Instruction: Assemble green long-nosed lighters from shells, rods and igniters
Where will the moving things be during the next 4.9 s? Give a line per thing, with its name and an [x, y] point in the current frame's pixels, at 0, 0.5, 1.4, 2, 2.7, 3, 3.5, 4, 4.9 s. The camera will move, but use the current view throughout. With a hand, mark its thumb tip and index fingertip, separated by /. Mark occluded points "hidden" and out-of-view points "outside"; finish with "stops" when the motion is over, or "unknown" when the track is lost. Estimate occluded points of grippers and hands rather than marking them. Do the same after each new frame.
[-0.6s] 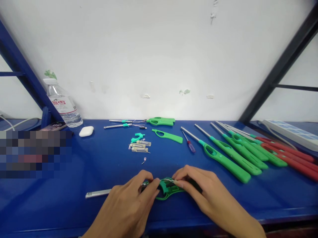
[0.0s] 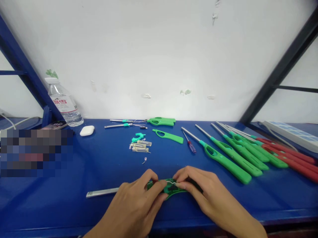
left hand: [163, 190]/[167, 188] [158, 193]/[167, 190] [157, 192]/[165, 192] [157, 189]/[166, 192] [157, 189]/[167, 189] [157, 189]/[168, 189] [155, 190]/[167, 187] [155, 188]/[168, 186] [150, 185]/[162, 186]
right hand: [178, 181]/[178, 189] [181, 181]/[180, 189] [175, 183]/[175, 191] [174, 185]/[169, 189] [171, 182]/[174, 189] [170, 186]/[174, 191] [170, 185]/[170, 187] [171, 185]/[174, 188] [171, 186]/[171, 189]

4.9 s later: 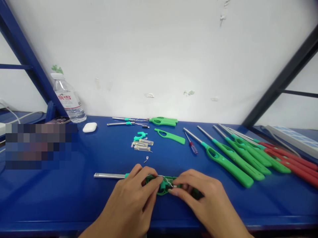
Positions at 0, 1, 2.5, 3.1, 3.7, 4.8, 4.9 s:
left hand: [152, 184]/[164, 185] [153, 181]/[160, 185] [162, 186]/[163, 191] [154, 184]/[160, 183] [129, 179]/[142, 187] [141, 179]/[157, 183] [144, 178]/[158, 183]
right hand: [172, 186]/[172, 189] [171, 185]/[174, 194] [172, 196]/[173, 194] stops

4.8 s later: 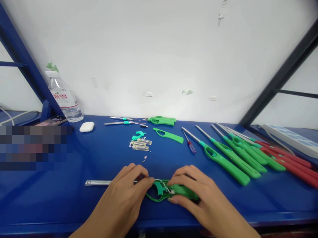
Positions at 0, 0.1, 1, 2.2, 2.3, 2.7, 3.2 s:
left hand: [138, 178]/[155, 183] [142, 177]/[155, 183] [144, 177]/[152, 184] [140, 186]/[155, 182] [139, 188]/[155, 183] [140, 189]/[154, 182] [138, 186]/[152, 185]
right hand: [171, 196]/[167, 191] [171, 196]/[167, 191] [169, 196]/[166, 192] [171, 196]/[160, 187] [170, 197]/[160, 187] [171, 195]/[163, 187] [172, 195]/[163, 187]

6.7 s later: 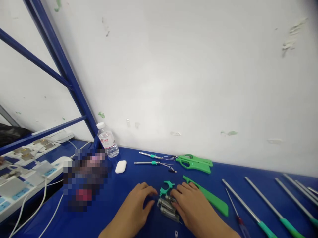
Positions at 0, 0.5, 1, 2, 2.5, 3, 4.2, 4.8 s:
clear plastic fuel tank: [171, 200] [177, 196] [184, 187] [189, 199] [184, 207] [187, 202] [186, 207] [186, 213]
left hand: [149, 201]/[157, 198] [154, 205]/[159, 200] [159, 197]/[162, 198] [174, 178]/[174, 184] [178, 190]/[176, 197] [179, 193]/[178, 203] [171, 206]/[170, 214] [170, 225]/[166, 220]
right hand: [175, 202]/[172, 201] [185, 197]/[180, 197] [191, 190]/[187, 190] [187, 202]/[184, 201] [182, 214]/[180, 209] [185, 205]/[182, 203] [185, 208]/[180, 210] [186, 211]/[181, 220]

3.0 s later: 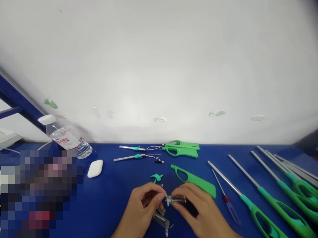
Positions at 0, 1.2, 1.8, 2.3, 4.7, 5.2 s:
clear plastic fuel tank: [176, 200] [177, 206] [177, 212] [178, 202] [179, 182] [184, 176]
left hand: [167, 192]/[167, 201] [159, 208]/[158, 219] [159, 229]/[153, 231] [162, 200]/[165, 208] outside outside
right hand: [175, 200]/[171, 200] [175, 205]/[170, 207] [177, 208]/[171, 218] [176, 205]/[170, 202] [176, 196]/[175, 180] [180, 188]/[180, 173]

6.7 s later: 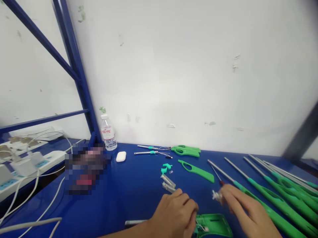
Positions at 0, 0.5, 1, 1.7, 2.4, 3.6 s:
clear plastic fuel tank: [221, 197] [215, 207] [208, 217] [209, 216] [209, 218] [209, 215]
left hand: [193, 212]/[195, 212] [195, 214]/[195, 213] [194, 213]/[197, 216] [195, 214]/[198, 219] [197, 214]/[199, 220] [190, 209]/[195, 214]

